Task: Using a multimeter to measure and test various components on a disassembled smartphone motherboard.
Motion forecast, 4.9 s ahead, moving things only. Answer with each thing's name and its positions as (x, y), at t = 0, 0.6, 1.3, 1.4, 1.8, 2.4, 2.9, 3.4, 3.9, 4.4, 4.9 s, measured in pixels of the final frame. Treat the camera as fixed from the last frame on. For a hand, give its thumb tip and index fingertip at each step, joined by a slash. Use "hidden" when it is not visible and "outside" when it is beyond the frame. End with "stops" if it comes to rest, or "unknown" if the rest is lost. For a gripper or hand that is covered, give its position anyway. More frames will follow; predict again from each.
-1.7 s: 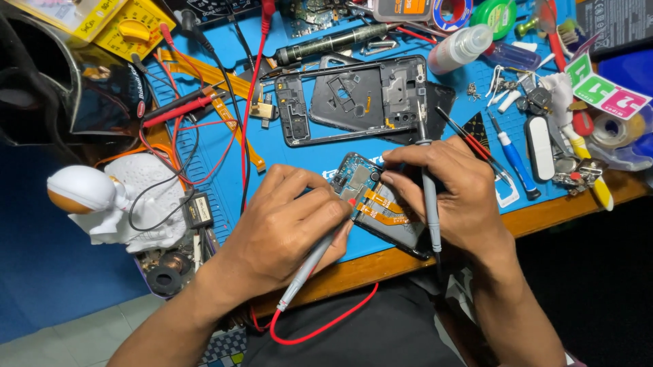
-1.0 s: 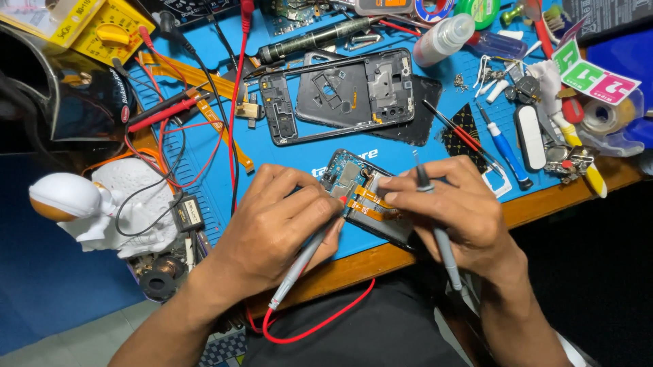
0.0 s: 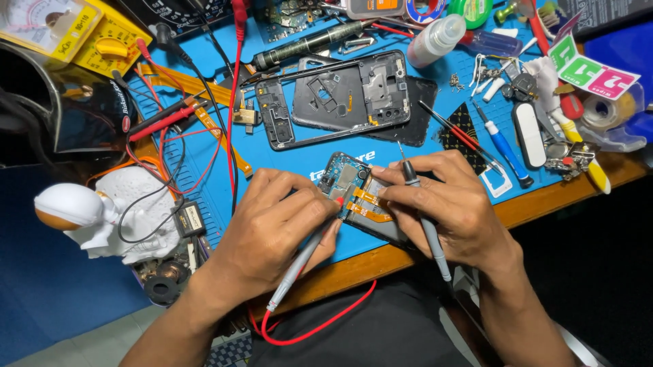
grey multimeter probe with red lead: (302, 259) (304, 258) (306, 258) (306, 258) (306, 258) (308, 257) (310, 258) (309, 260) (307, 259) (349, 328) (342, 302)
grey multimeter probe with black lead: (425, 220) (424, 217) (430, 219) (442, 224) (465, 237) (542, 232) (509, 230) (469, 238) (480, 230) (540, 231) (556, 243)
left hand: (339, 216)/(332, 212) (339, 216)/(332, 212) (343, 218)/(337, 214) (344, 218)/(337, 214) (344, 217)/(337, 215) (346, 221)/(341, 211) (347, 221)/(344, 212) (348, 223)/(343, 214) (346, 220)/(341, 213) (391, 311)/(396, 309) outside
right hand: (384, 196)/(383, 194) (384, 197)/(384, 193) (389, 207)/(388, 194) (395, 214)/(398, 198) (409, 263)/(434, 212) (500, 207)/(495, 189) (477, 212)/(466, 187) (449, 213)/(437, 197) (409, 247)/(455, 190) (511, 208)/(505, 170) (513, 209)/(486, 196)

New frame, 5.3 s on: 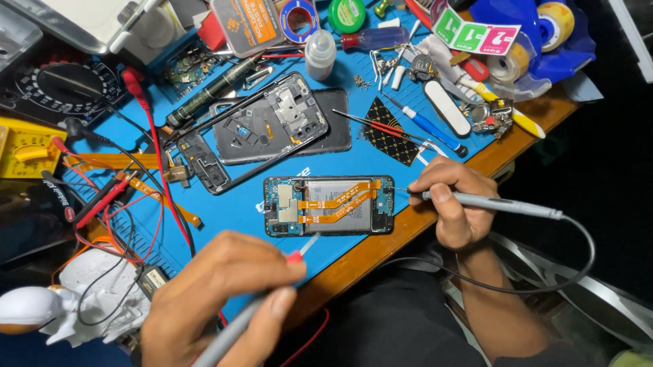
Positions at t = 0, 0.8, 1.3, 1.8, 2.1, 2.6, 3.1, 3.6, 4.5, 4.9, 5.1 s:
grey multimeter probe with red lead: (248, 314) (264, 271) stops
grey multimeter probe with black lead: (488, 203) (471, 209) (481, 214) (485, 199) (495, 185) (472, 190) (484, 181) (478, 189) (480, 190) (479, 195) (478, 196)
left hand: (286, 292)/(305, 275) (289, 234)/(282, 220) (291, 235)/(282, 222) stops
right hand: (436, 183)/(415, 187) (420, 191)/(402, 191) (433, 173)/(412, 187) (428, 177)/(431, 163) (443, 175)/(431, 158) (409, 187)/(401, 194) (421, 182)/(410, 192) (413, 185)/(404, 191) stops

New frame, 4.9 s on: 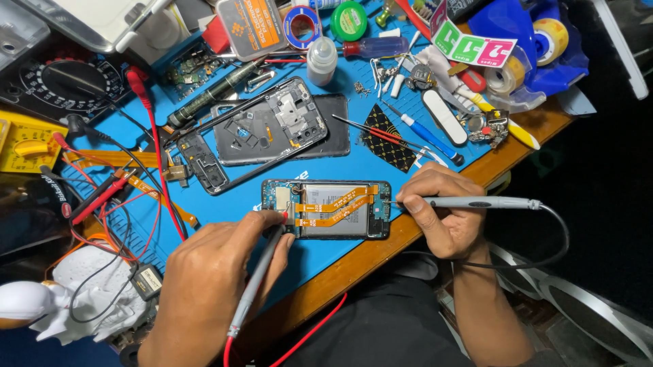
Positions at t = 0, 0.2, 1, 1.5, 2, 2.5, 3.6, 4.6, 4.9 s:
right hand: (407, 194)/(399, 202) (407, 194)/(398, 200) (416, 188)/(408, 190) (419, 185)/(411, 191) (419, 185)/(409, 192) (417, 185)/(409, 192) stops

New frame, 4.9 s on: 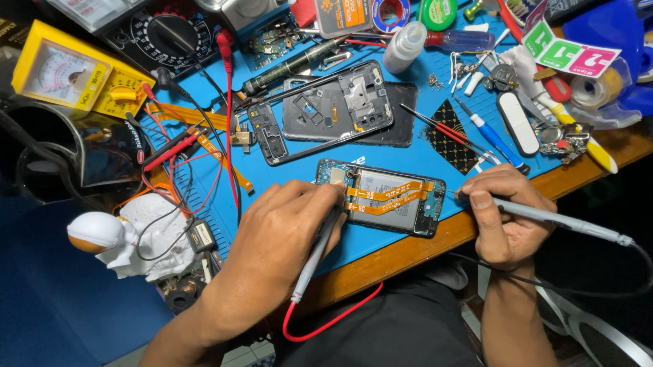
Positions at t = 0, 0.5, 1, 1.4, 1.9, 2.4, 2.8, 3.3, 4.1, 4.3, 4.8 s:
grey multimeter probe with red lead: (317, 249) (316, 250) (316, 250) (317, 251) (328, 249) (329, 248) (331, 244) (331, 235) (318, 248) stops
grey multimeter probe with black lead: (547, 216) (543, 216) (546, 214) (545, 214) (531, 208) (548, 213) (546, 209) (546, 203) (548, 213) stops
left hand: (341, 210)/(332, 206) (344, 211)/(335, 204) (341, 213)/(336, 203) (344, 211)/(335, 204) (335, 220)/(325, 218) (341, 216)/(328, 217) (340, 216)/(330, 213) (337, 212)/(328, 207) (345, 220)/(339, 204) stops
right hand: (477, 189)/(470, 193) (474, 188)/(466, 192) (481, 188)/(471, 196) (480, 188)/(470, 195) (483, 186)/(477, 188) (484, 187)/(473, 194) (483, 186)/(472, 193) (481, 181)/(469, 186) (489, 192)/(473, 198) stops

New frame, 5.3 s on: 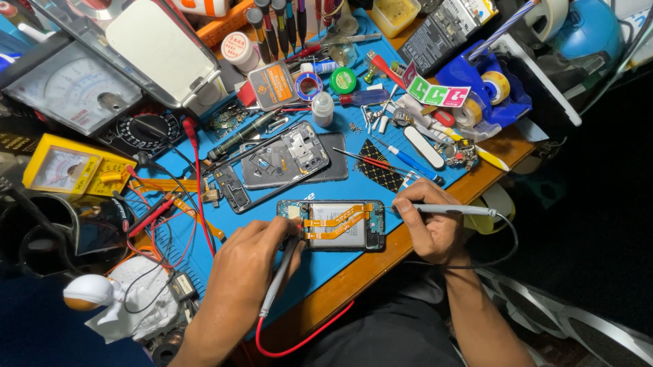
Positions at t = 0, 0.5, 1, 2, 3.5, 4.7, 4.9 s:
right hand: (401, 200)/(396, 210) (402, 201)/(397, 211) (403, 201)/(397, 210) (397, 210)/(394, 221) stops

